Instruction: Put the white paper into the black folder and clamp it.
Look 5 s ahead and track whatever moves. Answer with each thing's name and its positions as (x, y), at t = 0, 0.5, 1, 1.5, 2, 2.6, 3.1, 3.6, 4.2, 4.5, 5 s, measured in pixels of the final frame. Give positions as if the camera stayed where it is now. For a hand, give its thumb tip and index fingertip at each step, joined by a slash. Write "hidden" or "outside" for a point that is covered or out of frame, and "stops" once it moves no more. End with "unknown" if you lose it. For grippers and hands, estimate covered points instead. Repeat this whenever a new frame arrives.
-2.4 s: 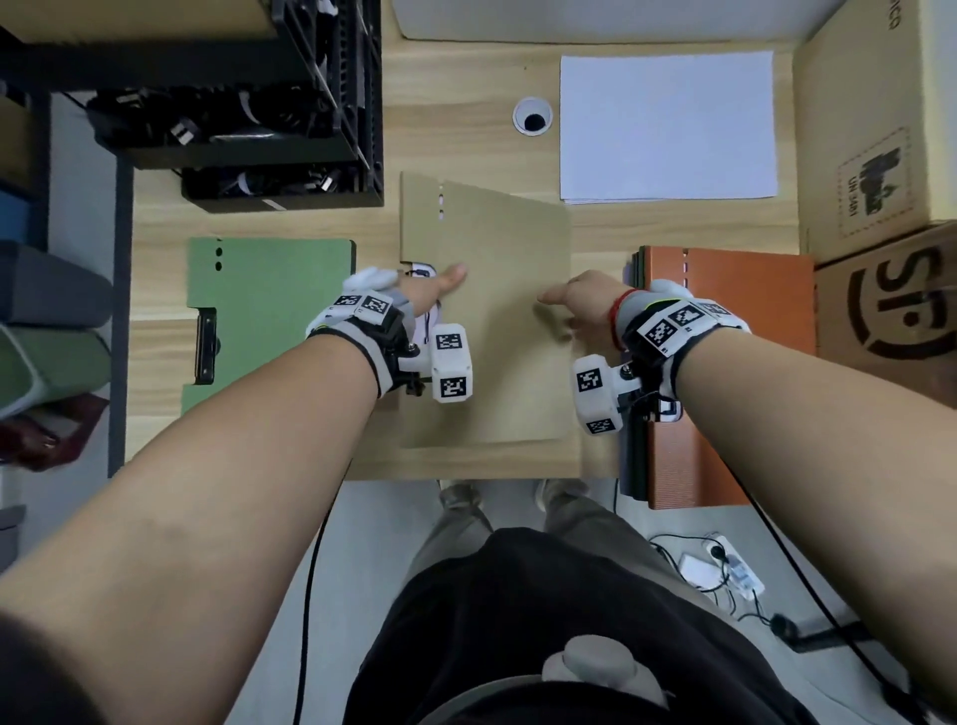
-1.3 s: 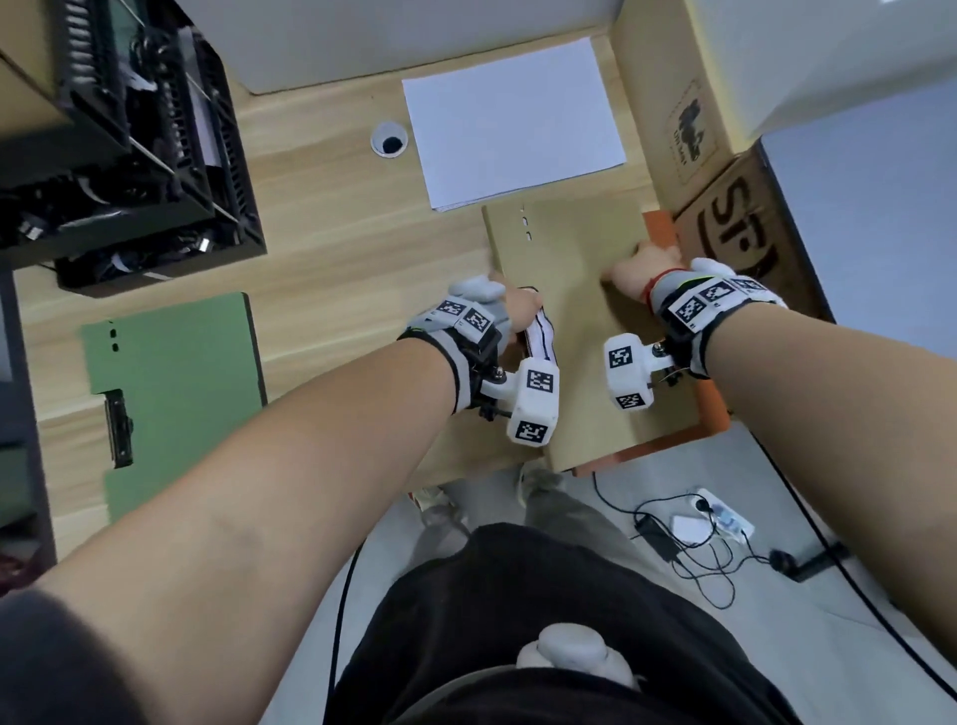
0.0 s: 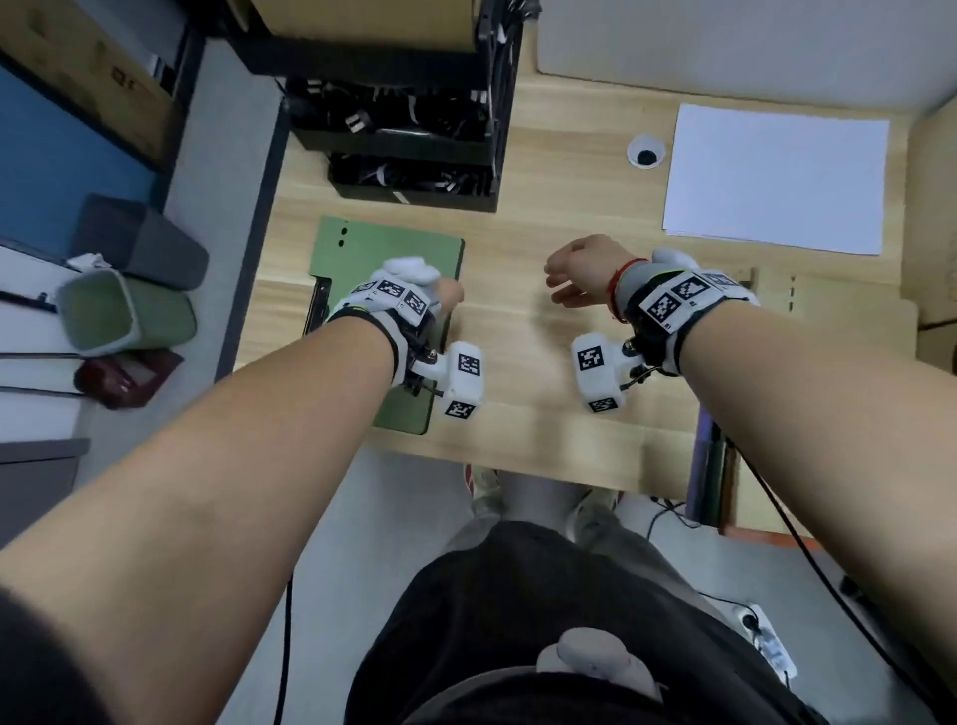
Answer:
green folder with black inside: (381, 314) (383, 320) (506, 320) (572, 335) (578, 318) (508, 329) (514, 351) (531, 379) stops
left hand: (458, 290)/(443, 292) (363, 344)/(329, 334) (465, 344)/(434, 329) (529, 363)/(504, 343) (606, 317)/(539, 318) (405, 273)/(400, 272) (384, 322)/(348, 262) (456, 333)/(440, 327) (595, 296)/(599, 280) (651, 270)/(637, 247) (727, 211)/(690, 221)
right hand: (550, 267)/(549, 271) (455, 309)/(459, 317) (556, 319)/(568, 326) (625, 337)/(636, 346) (649, 229)/(648, 285) (526, 294)/(533, 303) (552, 337)/(565, 349) (576, 334)/(583, 351) (705, 221)/(713, 234) (760, 203)/(766, 210) (799, 233)/(793, 244)

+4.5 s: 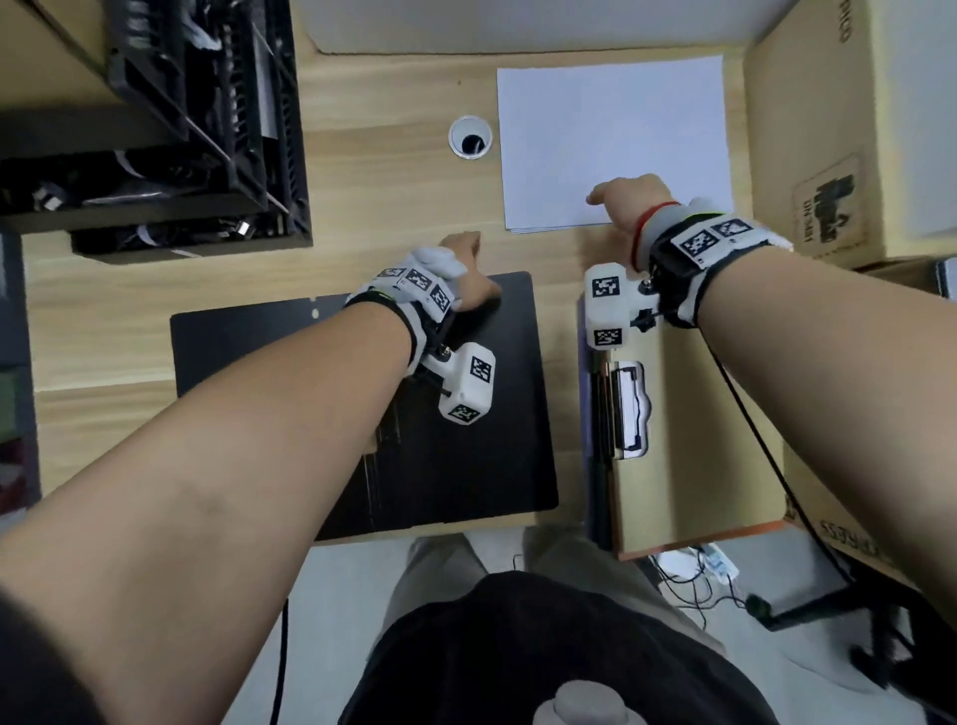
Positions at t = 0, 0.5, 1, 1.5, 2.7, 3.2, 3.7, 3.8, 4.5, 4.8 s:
white paper: (613, 142) (613, 142) (610, 132) (540, 118) (448, 257) (450, 248) (466, 387) (472, 393) (470, 384) (460, 384)
left hand: (495, 287)/(475, 264) (559, 206)/(529, 217) (551, 183)/(535, 178) (472, 208)/(482, 190) (361, 282)/(348, 253) (367, 285)/(355, 277) (397, 398)/(399, 390) (386, 410)/(390, 414) (386, 403)/(367, 403) (384, 413)/(380, 408)
right hand: (586, 198)/(601, 195) (639, 215)/(640, 224) (626, 218)/(653, 213) (576, 151)/(586, 183) (492, 298)/(499, 265) (488, 287)/(500, 271) (503, 410)/(517, 382) (514, 412)/(529, 385) (508, 377)/(536, 375) (496, 381)/(526, 382)

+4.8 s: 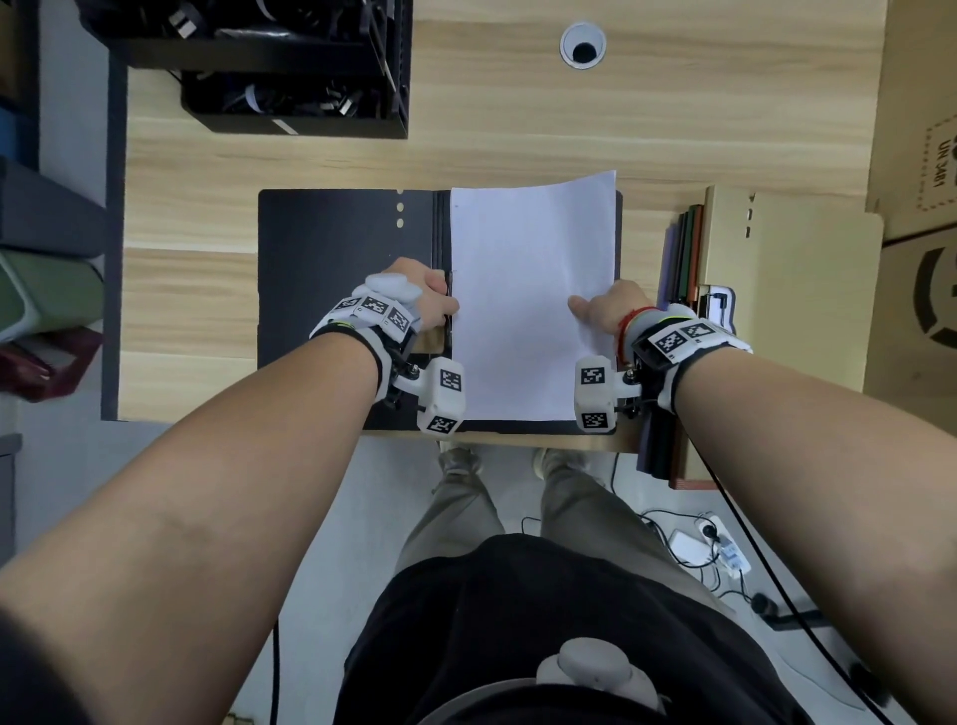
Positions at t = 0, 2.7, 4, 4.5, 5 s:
green folder with black inside: (437, 311) (437, 311) (462, 302) (527, 330) (552, 256)
white paper: (531, 302) (495, 340) (495, 340) hidden hidden
left hand: (457, 313)/(451, 311) (397, 309)/(330, 276) (457, 120)/(455, 223) (502, 295)/(467, 290) (569, 146)/(520, 224)
right hand: (575, 296)/(601, 306) (483, 290)/(494, 287) (525, 155)/(506, 249) (602, 258)/(619, 293) (631, 210)/(652, 202)

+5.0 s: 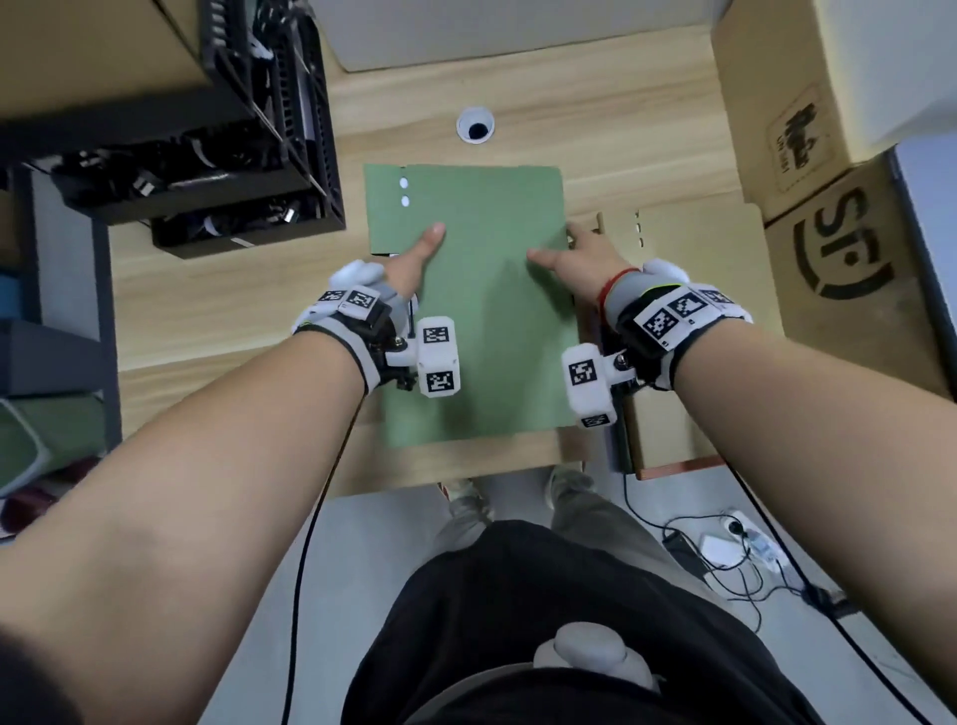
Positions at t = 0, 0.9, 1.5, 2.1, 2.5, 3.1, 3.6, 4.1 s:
khaki folder: (706, 299) (683, 395) (667, 459) (597, 465) (586, 468) (580, 291) (572, 88) (583, 79)
green folder with black inside: (476, 302) (679, 328) (628, 331) (579, 335) (568, 330) (571, 137) (562, 187) (569, 184)
stack of colored folders: (628, 433) (628, 433) (643, 360) (583, 360) (572, 351) (580, 110) (577, 51) (582, 46)
left hand: (452, 218)/(435, 283) (654, 314)/(634, 325) (616, 327)/(601, 329) (556, 315)/(529, 330) (550, 282)/(510, 316) (513, 123)/(446, 99) (509, 219)/(461, 130) (515, 213)/(469, 158)
right hand: (521, 252)/(548, 241) (698, 288)/(772, 276) (658, 296)/(720, 294) (605, 297)/(659, 307) (604, 282)/(624, 291) (634, 125)/(648, 98) (612, 180)/(622, 132) (609, 196)/(625, 174)

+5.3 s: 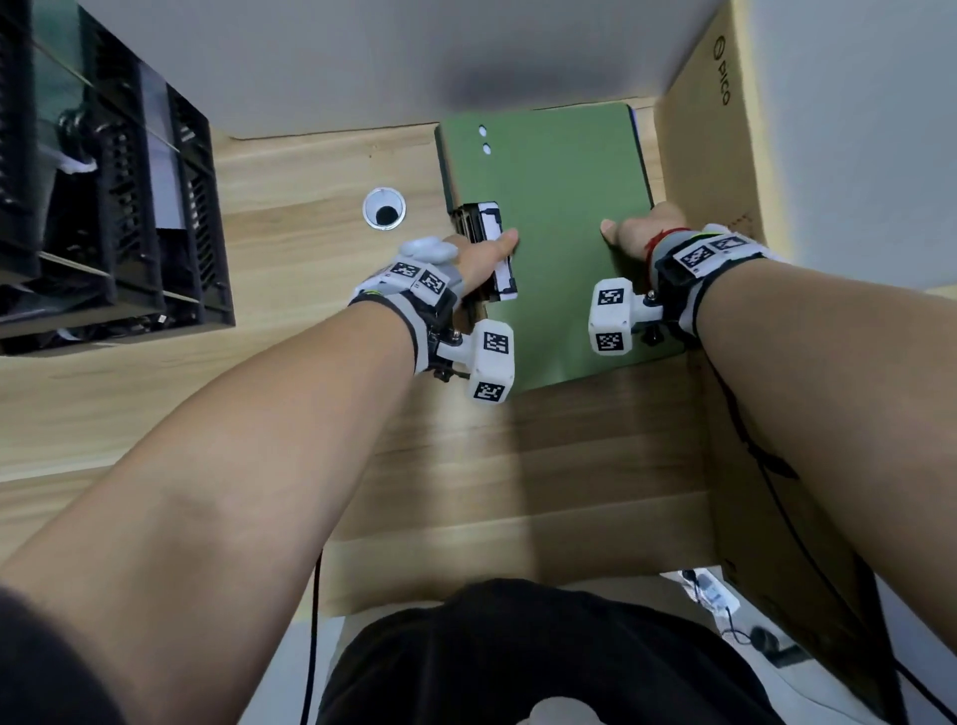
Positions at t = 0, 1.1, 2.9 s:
green folder with black inside: (561, 247) (571, 232) (585, 216)
stack of colored folders: (546, 254) (554, 238) (485, 236)
left hand: (529, 219)/(485, 254) (508, 202)/(494, 227) (492, 354)/(495, 332)
right hand: (610, 221)/(649, 224) (596, 215)/(616, 199) (528, 381)/(508, 244)

